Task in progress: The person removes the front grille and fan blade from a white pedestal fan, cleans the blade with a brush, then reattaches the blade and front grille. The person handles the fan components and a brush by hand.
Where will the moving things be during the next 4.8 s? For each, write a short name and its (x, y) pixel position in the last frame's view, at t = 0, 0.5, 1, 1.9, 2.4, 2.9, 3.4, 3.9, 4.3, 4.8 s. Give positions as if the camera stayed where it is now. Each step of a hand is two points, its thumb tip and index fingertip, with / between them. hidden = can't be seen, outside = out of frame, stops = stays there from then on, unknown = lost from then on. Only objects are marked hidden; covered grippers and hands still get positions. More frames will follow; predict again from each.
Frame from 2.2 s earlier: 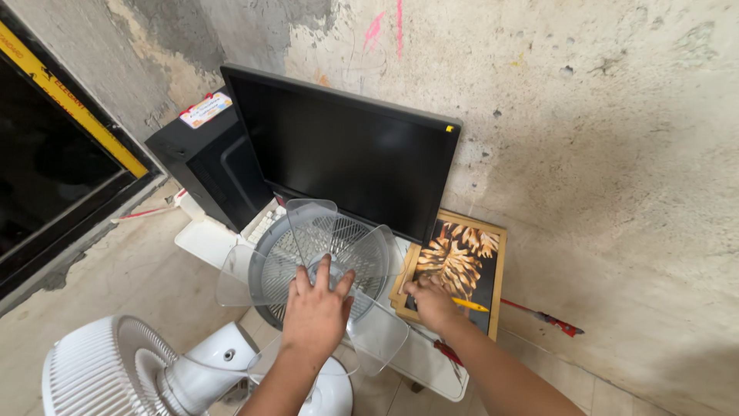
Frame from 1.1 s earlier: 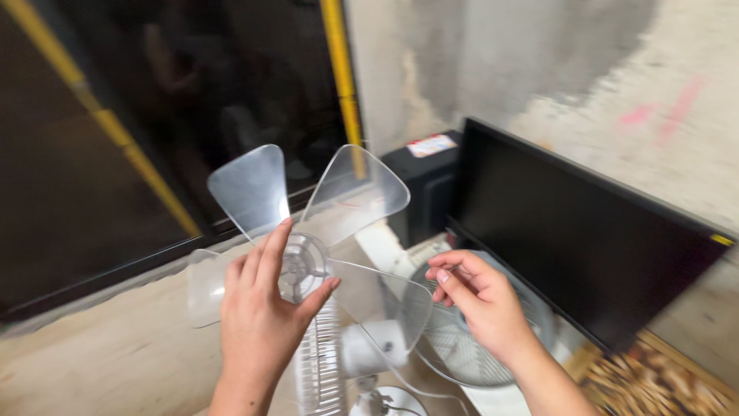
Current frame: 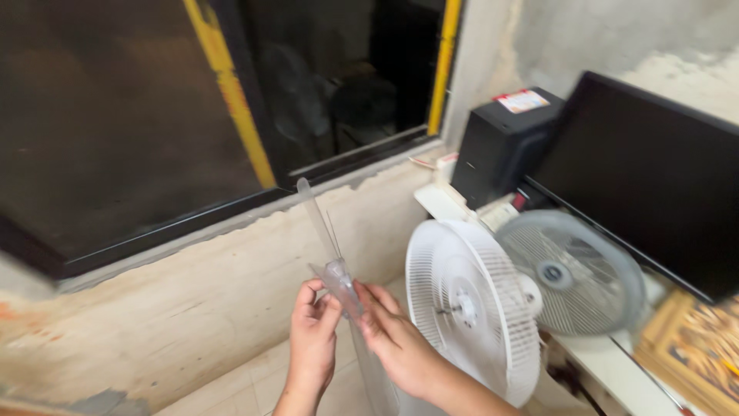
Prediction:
clear plastic fan blade: (341, 289) (412, 312) (417, 307) (403, 297) (414, 300) (419, 303) (426, 304) (427, 303) (433, 303) (438, 305)
left hand: (338, 295)/(336, 287) (405, 309)/(396, 291) (401, 306)/(402, 292) (391, 290)/(402, 283) (405, 296)/(406, 286) (411, 301)/(408, 290) (414, 303)/(411, 290) (415, 305)/(409, 291) (419, 305)/(414, 290) (426, 306)/(415, 289)
right hand: (366, 317)/(359, 288) (428, 330)/(420, 317) (442, 323)/(439, 331) (437, 308)/(432, 315) (433, 308)/(430, 313) (421, 343)/(421, 331) (552, 272)/(552, 269) (510, 266)/(503, 237) (515, 264)/(496, 242) (505, 283)/(494, 267)

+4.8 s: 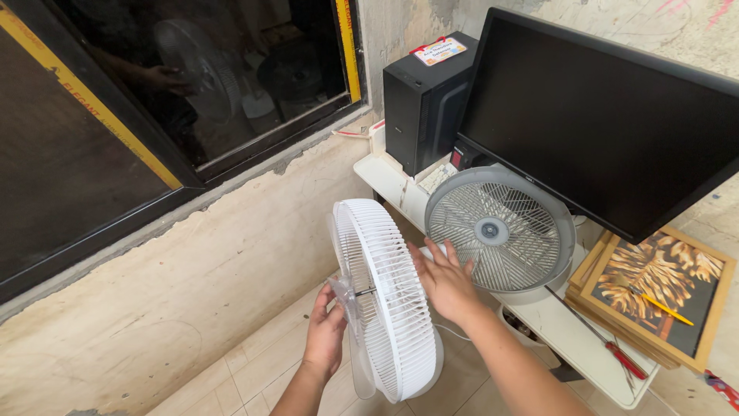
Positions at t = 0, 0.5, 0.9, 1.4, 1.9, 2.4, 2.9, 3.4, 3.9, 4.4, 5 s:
clear plastic fan blade: (344, 298) (347, 297) (351, 290) (368, 291) (366, 294) (366, 297) (366, 297) (366, 297) (347, 293) (346, 291) (359, 300)
small metal screw: hidden hidden hidden hidden hidden (334, 308) (346, 302) hidden hidden hidden (310, 263)
left hand: (342, 298)/(336, 280) (345, 296)/(337, 278) (346, 295)/(338, 276) (362, 298)/(352, 275) (363, 302)/(351, 275) (347, 300)/(348, 294) (360, 298)/(357, 299) (356, 300)/(352, 302) (346, 306)/(347, 309) (349, 304)/(350, 308) (326, 260)/(328, 254)
right hand: (417, 261)/(412, 245) (410, 287)/(408, 255) (408, 287)/(406, 255) (407, 290)/(404, 257) (406, 289)/(402, 257) (414, 290)/(408, 259) (426, 275)/(428, 239) (392, 283)/(391, 271) (337, 315)/(331, 279) (337, 314)/(334, 279) (378, 229)/(382, 208)

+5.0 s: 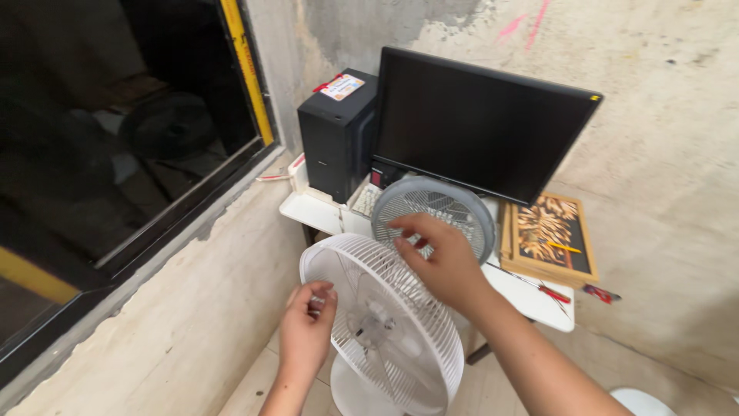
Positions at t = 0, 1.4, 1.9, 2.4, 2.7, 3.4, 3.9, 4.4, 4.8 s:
clear plastic fan blade: (372, 326) (372, 326) (372, 326) (372, 326) (372, 326) (357, 324) (359, 326) (356, 319) (362, 322)
blue-grey blade cap nut: hidden (421, 233) (417, 224) (385, 221) (346, 246) (312, 288) (321, 316) (340, 321) (342, 322)
small metal screw: (316, 304) (288, 308) (287, 324) (300, 290) hidden hidden hidden hidden hidden
left hand: (334, 295)/(331, 288) (301, 293)/(294, 291) (299, 306)/(292, 305) (314, 277)/(309, 272) (342, 266)/(341, 247) (319, 309)/(317, 284) (330, 323)/(322, 310) (348, 331)/(339, 317) (352, 332)/(341, 320)
right hand: (397, 245)/(392, 226) (432, 236)/(422, 231) (421, 225)/(414, 211) (403, 223)/(392, 189) (379, 261)/(366, 198) (357, 305)/(352, 267) (371, 319)/(363, 292) (364, 312)/(354, 268) (365, 301)/(355, 257)

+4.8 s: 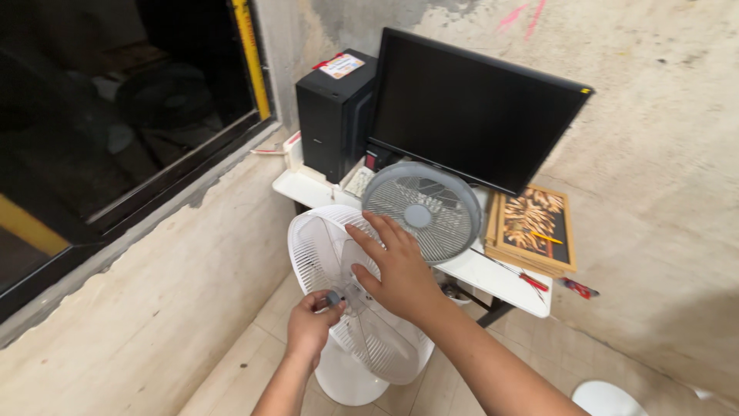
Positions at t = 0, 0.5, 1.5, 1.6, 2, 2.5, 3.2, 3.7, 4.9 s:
right hand: (356, 270)/(349, 228) (360, 268)/(350, 236) (360, 269)/(349, 239) (360, 269)/(348, 239) (364, 273)/(352, 243) (363, 273)/(353, 243) (363, 273)/(350, 245) stops

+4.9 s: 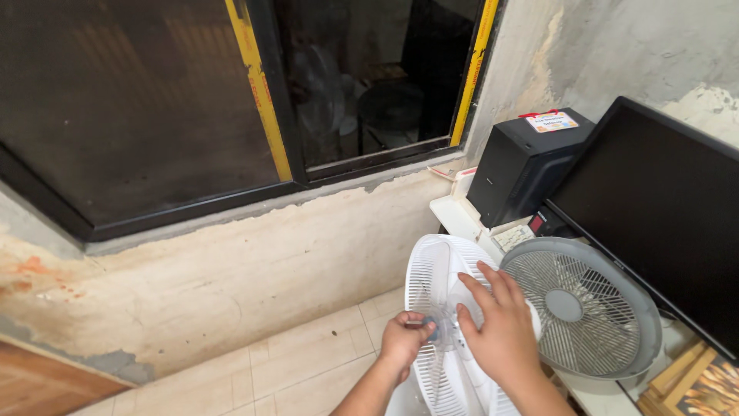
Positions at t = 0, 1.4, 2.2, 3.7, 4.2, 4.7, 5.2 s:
left hand: (433, 326)/(425, 319) (432, 322)/(425, 315) (435, 325)/(423, 311) (439, 323)/(431, 324) (438, 344)/(430, 317) (441, 339)/(431, 317) (443, 326)/(436, 325)

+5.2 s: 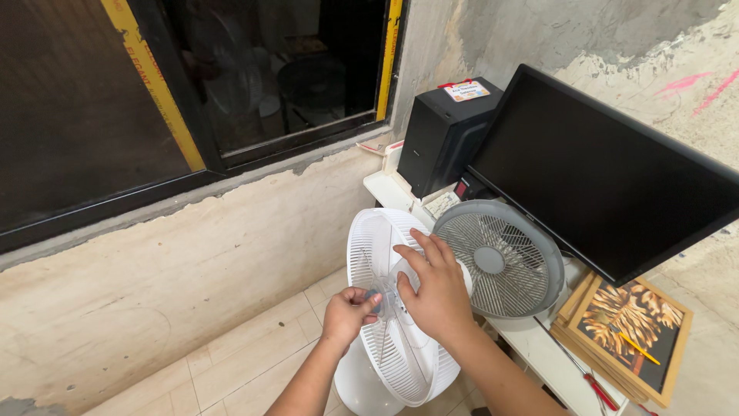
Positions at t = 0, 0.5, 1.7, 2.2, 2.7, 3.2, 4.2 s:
right hand: (402, 278)/(398, 250) (402, 277)/(398, 249) (403, 277)/(399, 250) (397, 300)/(391, 281) (388, 355)/(391, 339) (378, 375)/(383, 355) (390, 344)/(395, 323)

